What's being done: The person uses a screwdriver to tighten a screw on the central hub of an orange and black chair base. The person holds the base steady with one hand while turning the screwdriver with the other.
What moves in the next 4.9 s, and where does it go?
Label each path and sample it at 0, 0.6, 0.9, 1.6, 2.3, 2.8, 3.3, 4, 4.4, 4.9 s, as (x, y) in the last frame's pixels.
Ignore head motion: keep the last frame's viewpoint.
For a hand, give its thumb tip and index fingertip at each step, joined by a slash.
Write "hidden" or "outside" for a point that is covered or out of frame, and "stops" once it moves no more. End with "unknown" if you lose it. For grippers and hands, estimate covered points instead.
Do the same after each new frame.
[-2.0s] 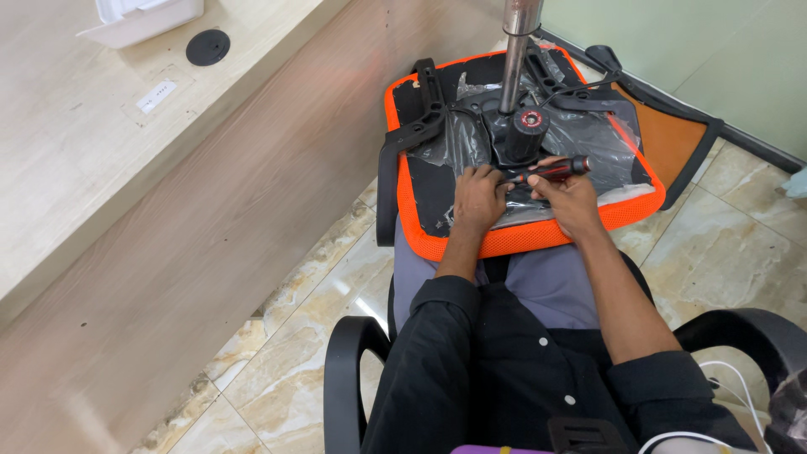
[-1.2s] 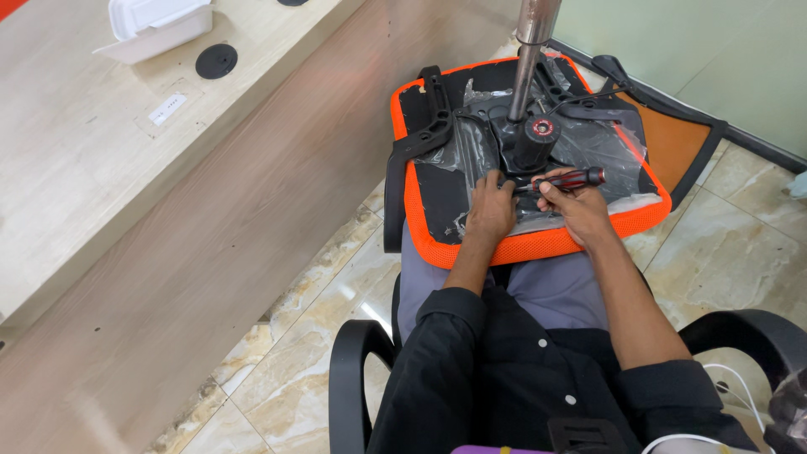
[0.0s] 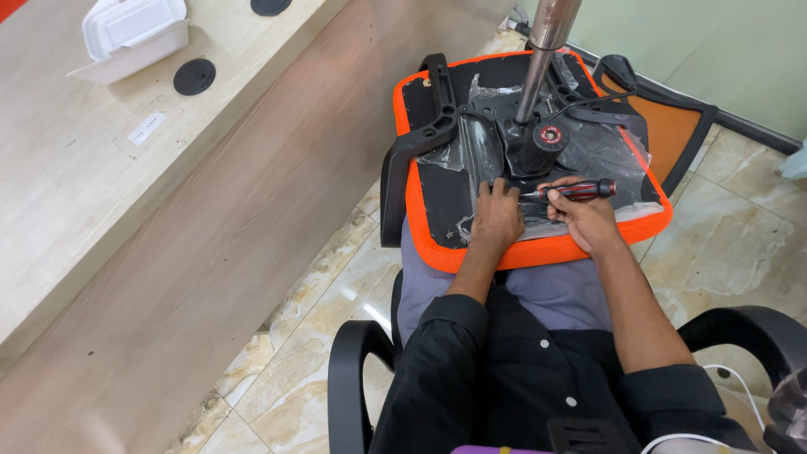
red and black screwdriver: (580, 190) (577, 183) (545, 159) (563, 180) (574, 176) (568, 181) (564, 174) (573, 182) stops
left hand: (517, 208)/(515, 194) (512, 199)/(512, 191) (510, 200)/(507, 183) (504, 196)/(504, 184) (506, 209)/(504, 188) (512, 197)/(516, 192) (512, 192)/(516, 186) (520, 194)/(515, 189) stops
right hand: (553, 193)/(554, 185) (547, 187)/(547, 186) (521, 176)/(529, 161) (531, 185)/(535, 175) (540, 180)/(544, 174) (551, 189)/(561, 166) (548, 191)/(556, 172) (543, 187)/(545, 175) (549, 187)/(552, 163) (549, 188)/(555, 174)

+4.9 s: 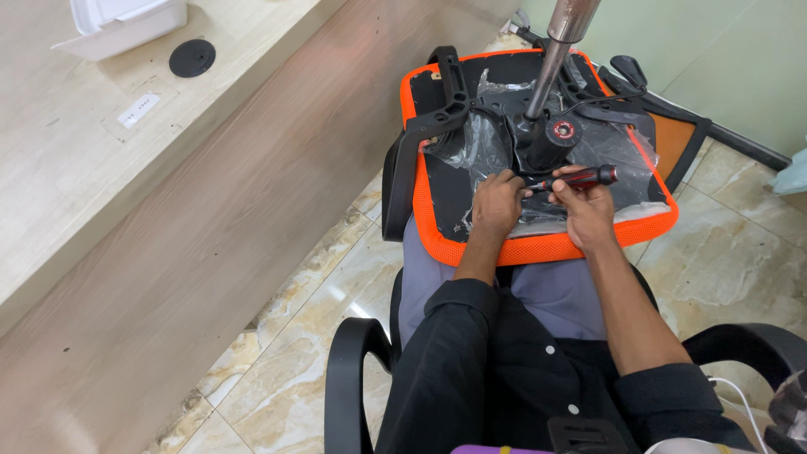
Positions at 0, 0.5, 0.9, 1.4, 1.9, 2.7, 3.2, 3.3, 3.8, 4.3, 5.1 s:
right hand: (559, 185)/(565, 172) (570, 185)/(578, 168) (561, 189)/(572, 168) (564, 189)/(573, 170) (564, 187)/(575, 169) (563, 188)/(577, 170) (564, 190)/(576, 167) (563, 188)/(572, 169) (563, 182)/(573, 171) (561, 178)/(576, 160) (569, 184)/(575, 165)

